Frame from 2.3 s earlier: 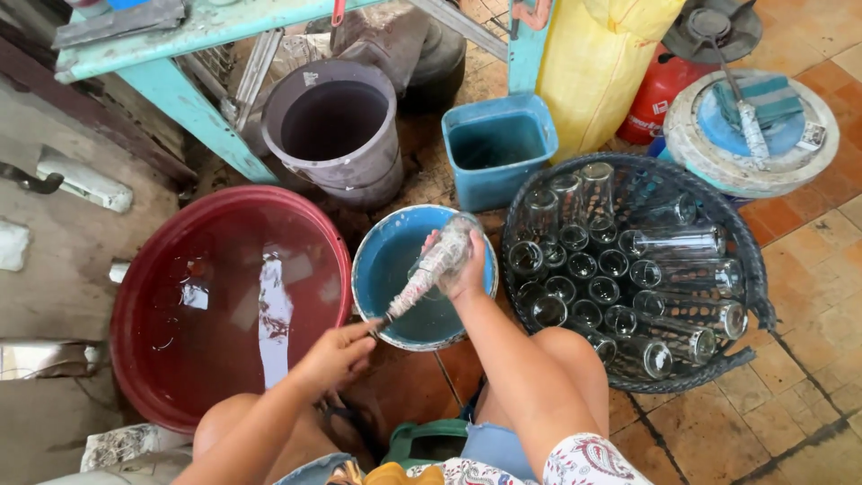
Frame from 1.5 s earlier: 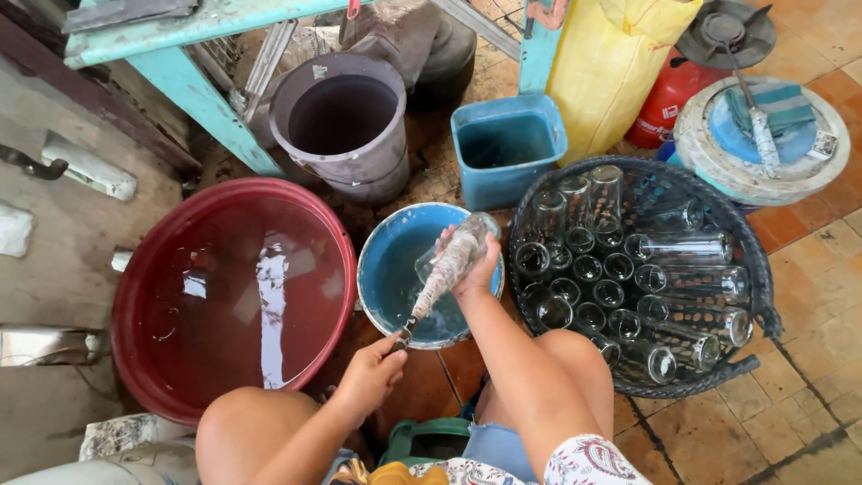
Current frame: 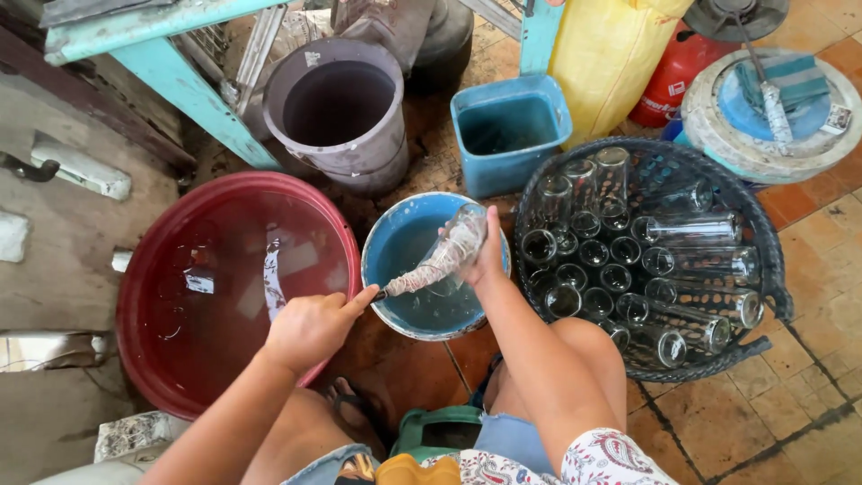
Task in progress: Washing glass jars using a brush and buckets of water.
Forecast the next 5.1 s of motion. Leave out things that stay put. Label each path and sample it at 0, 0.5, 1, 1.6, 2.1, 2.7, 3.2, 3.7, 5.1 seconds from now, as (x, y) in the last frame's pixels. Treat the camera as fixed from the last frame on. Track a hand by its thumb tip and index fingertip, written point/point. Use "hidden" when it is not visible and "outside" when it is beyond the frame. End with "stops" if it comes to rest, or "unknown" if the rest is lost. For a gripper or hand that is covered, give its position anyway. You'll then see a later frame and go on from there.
cloth-wrapped bottle brush: (419, 278) (435, 281) (437, 280) (448, 282) (428, 279) (436, 277) (429, 285) (399, 297) (389, 281)
left hand: (354, 313)/(371, 292) (404, 343)/(411, 331) (401, 329)/(406, 319) (420, 339)/(436, 328) (399, 331)/(398, 305) (410, 328)/(421, 314) (408, 331)/(419, 313) (361, 345)/(373, 333) (329, 318)/(353, 302)
right hand: (495, 206)/(454, 216) (515, 220)/(460, 216) (518, 211)/(463, 210) (508, 216)/(456, 206) (472, 205)/(477, 201) (483, 207)/(449, 200) (462, 210)/(444, 212) (459, 214)/(474, 211) (478, 224)/(468, 248)

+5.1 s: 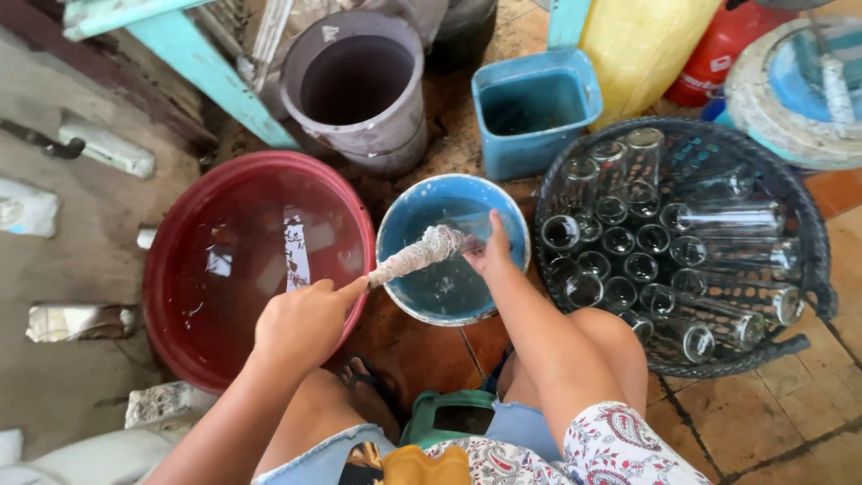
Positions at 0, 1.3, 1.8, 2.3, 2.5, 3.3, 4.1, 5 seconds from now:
cloth-wrapped bottle brush: (400, 264) (436, 254) (422, 254) (453, 261) (442, 259) (427, 251) (436, 256) (436, 253)
left hand: (339, 300)/(363, 284) (400, 280)/(403, 260) (395, 285)/(393, 272) (424, 298)/(436, 296) (408, 290)/(410, 273) (395, 285)/(397, 267) (405, 300)/(408, 277) (401, 295)/(405, 274)
right hand: (496, 206)/(485, 230) (485, 200)/(505, 208) (482, 204)/(493, 189) (500, 196)/(474, 196) (488, 196)/(490, 197) (484, 195)/(498, 190) (491, 198)/(494, 192) (483, 192)/(484, 193)

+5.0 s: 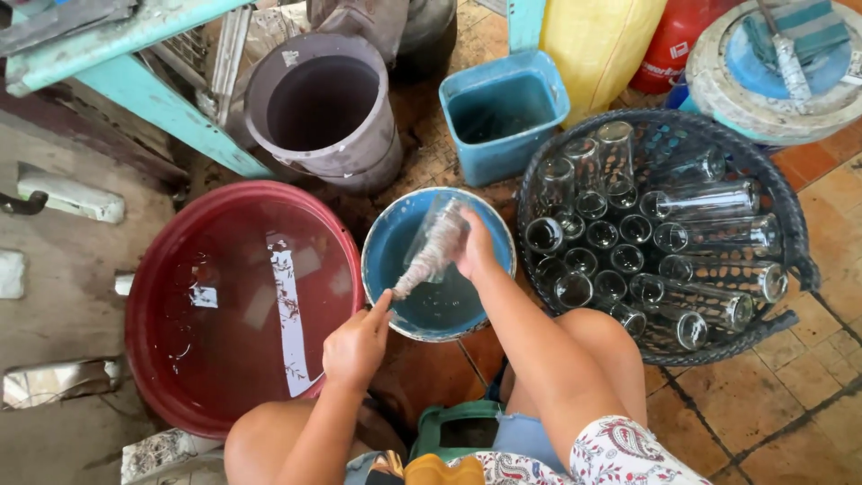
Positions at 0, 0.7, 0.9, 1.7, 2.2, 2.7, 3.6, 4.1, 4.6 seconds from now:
cloth-wrapped bottle brush: (419, 269) (418, 273) (426, 279) (403, 285) (412, 291) (346, 300) (340, 304) (347, 311) (362, 335)
clear glass jar: (439, 237) (438, 235) (454, 237) (458, 229) (455, 232) (475, 229) (433, 225) (451, 221) (456, 230)
left hand: (388, 316)/(390, 294) (399, 319)/(397, 296) (402, 317)/(403, 296) (370, 337)/(364, 320) (377, 346)/(379, 324) (313, 349)/(316, 331) (326, 377)/(322, 358) (329, 391)/(323, 371) (325, 412)/(330, 387)
right hand: (460, 202)/(461, 202) (459, 204)/(472, 196) (455, 203)/(459, 207) (479, 206)/(466, 205) (469, 210)/(461, 200) (446, 232)/(493, 214) (407, 247)/(442, 198) (429, 212)/(482, 182) (472, 201)/(497, 205)

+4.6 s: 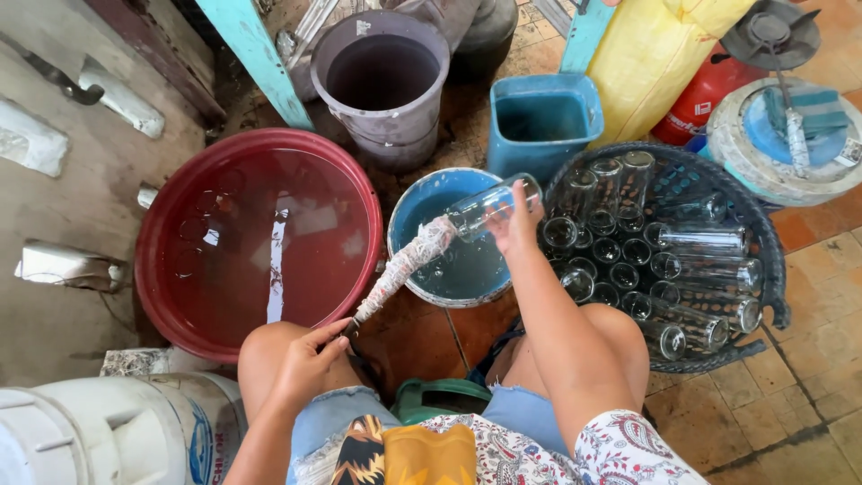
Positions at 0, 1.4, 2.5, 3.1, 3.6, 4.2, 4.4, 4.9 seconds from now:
cloth-wrapped bottle brush: (391, 279) (448, 238) (465, 250) (463, 243) (458, 240) (454, 243) (460, 248) (446, 245)
left hand: (343, 339)/(349, 320) (415, 269)/(412, 259) (433, 278)/(444, 286) (429, 271)/(438, 277) (427, 277)/(431, 272) (416, 277)/(422, 268) (421, 279)/(428, 291) (412, 278)/(422, 280)
right hand: (517, 181)/(532, 195) (490, 172)/(537, 176) (530, 192)/(504, 173) (526, 181)/(515, 167) (507, 171)/(532, 166) (510, 168)/(522, 162) (525, 171)/(522, 158) (519, 178)/(518, 154)

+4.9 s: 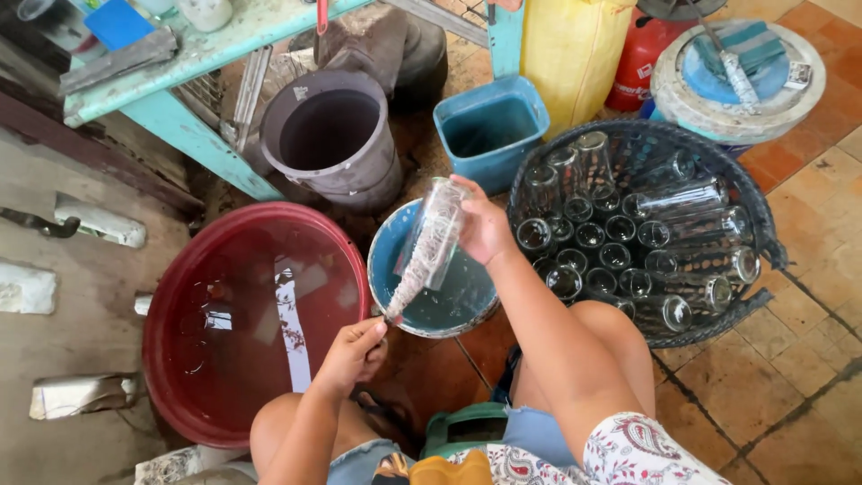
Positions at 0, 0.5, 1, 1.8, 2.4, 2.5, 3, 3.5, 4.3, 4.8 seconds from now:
cloth-wrapped bottle brush: (411, 283) (418, 279) (421, 280) (431, 281) (424, 276) (425, 278) (401, 266) (343, 304) (377, 293) (385, 286)
clear glass jar: (432, 233) (441, 237) (443, 238) (459, 225) (454, 223) (458, 223) (455, 214) (455, 212) (448, 239) (445, 292)
left hand: (385, 325)/(397, 323) (386, 323)/(393, 314) (396, 324)/(396, 309) (396, 340)/(414, 313) (408, 333)/(400, 314) (401, 330)/(396, 310) (341, 307)/(357, 294) (266, 341)/(299, 330) (351, 342)/(357, 323) (351, 350)/(355, 325)
right hand: (458, 202)/(453, 179) (448, 200)/(452, 187) (423, 211)/(462, 186) (486, 193)/(456, 181) (487, 193)/(459, 186) (491, 191)/(455, 185) (472, 182)/(459, 178) (461, 194)/(479, 166) (431, 252)/(461, 216) (437, 256)/(459, 270)

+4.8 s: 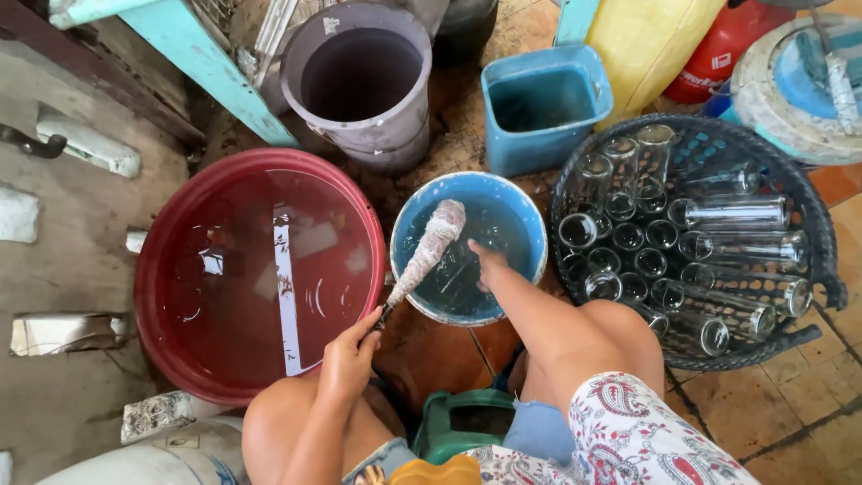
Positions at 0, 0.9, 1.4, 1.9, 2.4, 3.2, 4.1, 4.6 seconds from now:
cloth-wrapped bottle brush: (416, 268) (377, 291) (385, 312) (385, 312) (382, 301) (389, 301) stops
clear glass jar: (467, 273) (482, 238) (497, 261) (503, 266) (623, 185) (654, 256) (634, 239) (636, 237)
left hand: (373, 334)/(378, 306) (354, 371)/(357, 337) (358, 375)/(359, 350) (357, 374)/(357, 351) (353, 372)/(351, 350) (361, 371)/(357, 350) stops
right hand: (466, 236)/(484, 251) (464, 252)/(494, 211) (505, 243)/(540, 216) (492, 255)/(539, 214) (596, 215)/(661, 145) (630, 264)/(674, 236) (610, 256)/(649, 214) (619, 251)/(646, 211)

